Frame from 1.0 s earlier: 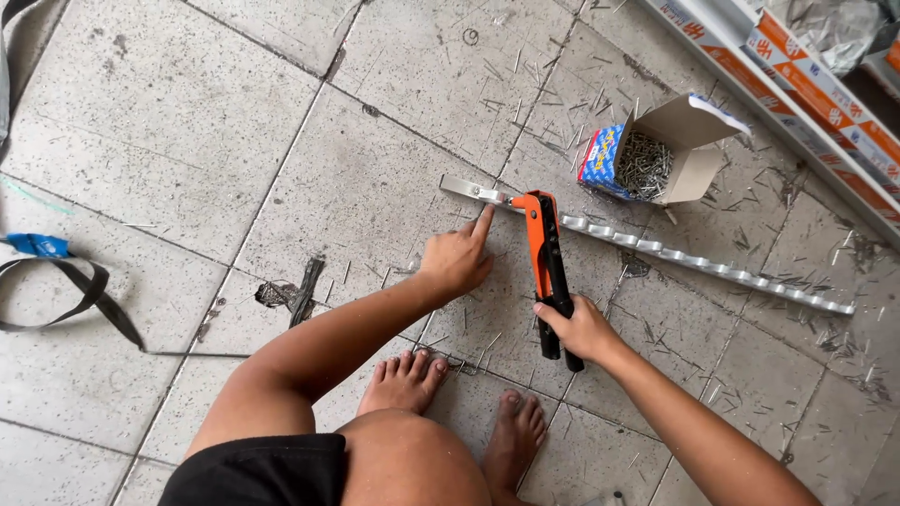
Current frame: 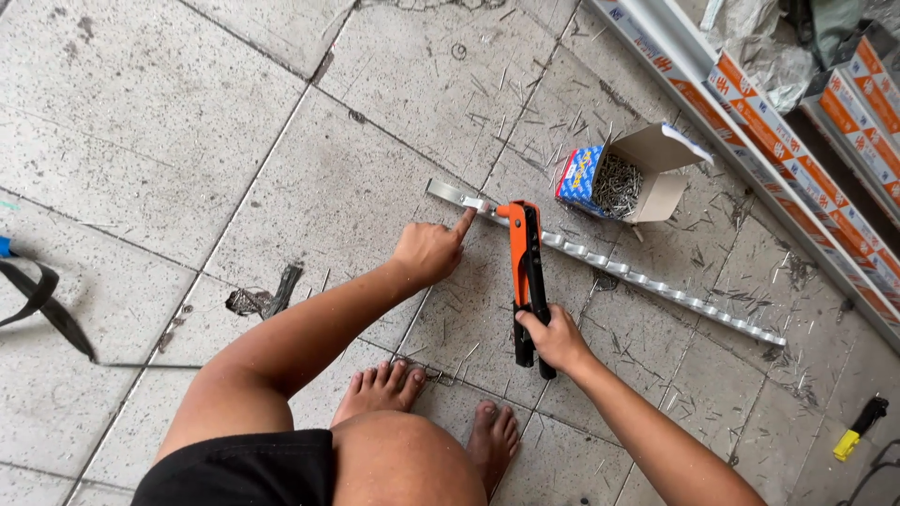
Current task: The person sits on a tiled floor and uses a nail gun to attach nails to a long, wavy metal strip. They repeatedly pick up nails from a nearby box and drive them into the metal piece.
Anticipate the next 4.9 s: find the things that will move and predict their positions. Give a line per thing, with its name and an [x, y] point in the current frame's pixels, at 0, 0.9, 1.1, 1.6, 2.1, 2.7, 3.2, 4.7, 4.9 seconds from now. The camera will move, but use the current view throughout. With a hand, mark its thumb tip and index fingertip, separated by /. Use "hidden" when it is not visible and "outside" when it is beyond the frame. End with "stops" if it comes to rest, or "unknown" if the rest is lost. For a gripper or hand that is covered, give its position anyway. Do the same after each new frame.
orange and black rivet gun: [529, 281] [512, 312] [514, 313] [506, 309] [515, 320] [521, 313] [514, 327] [507, 336] [507, 339]
long wavy metal strip: [607, 264] [607, 264] [607, 264] [607, 264] [607, 264] [607, 264] [607, 264] [625, 282] [628, 281]
left hand: [457, 248]/[467, 213] [520, 235]/[541, 274] [526, 243]/[528, 271] [511, 243]/[522, 277] [516, 252]/[524, 278] [511, 247]/[526, 273] [507, 259]/[519, 282] [519, 274]/[519, 298] [517, 271]/[520, 299]
right hand: [515, 316]/[528, 335] [493, 352]/[507, 360] [496, 355]/[505, 357] [482, 349]/[488, 355] [486, 381]/[503, 367] [503, 369]/[515, 374] [535, 404]/[544, 400] [482, 368]/[495, 373] [478, 375]/[493, 380]

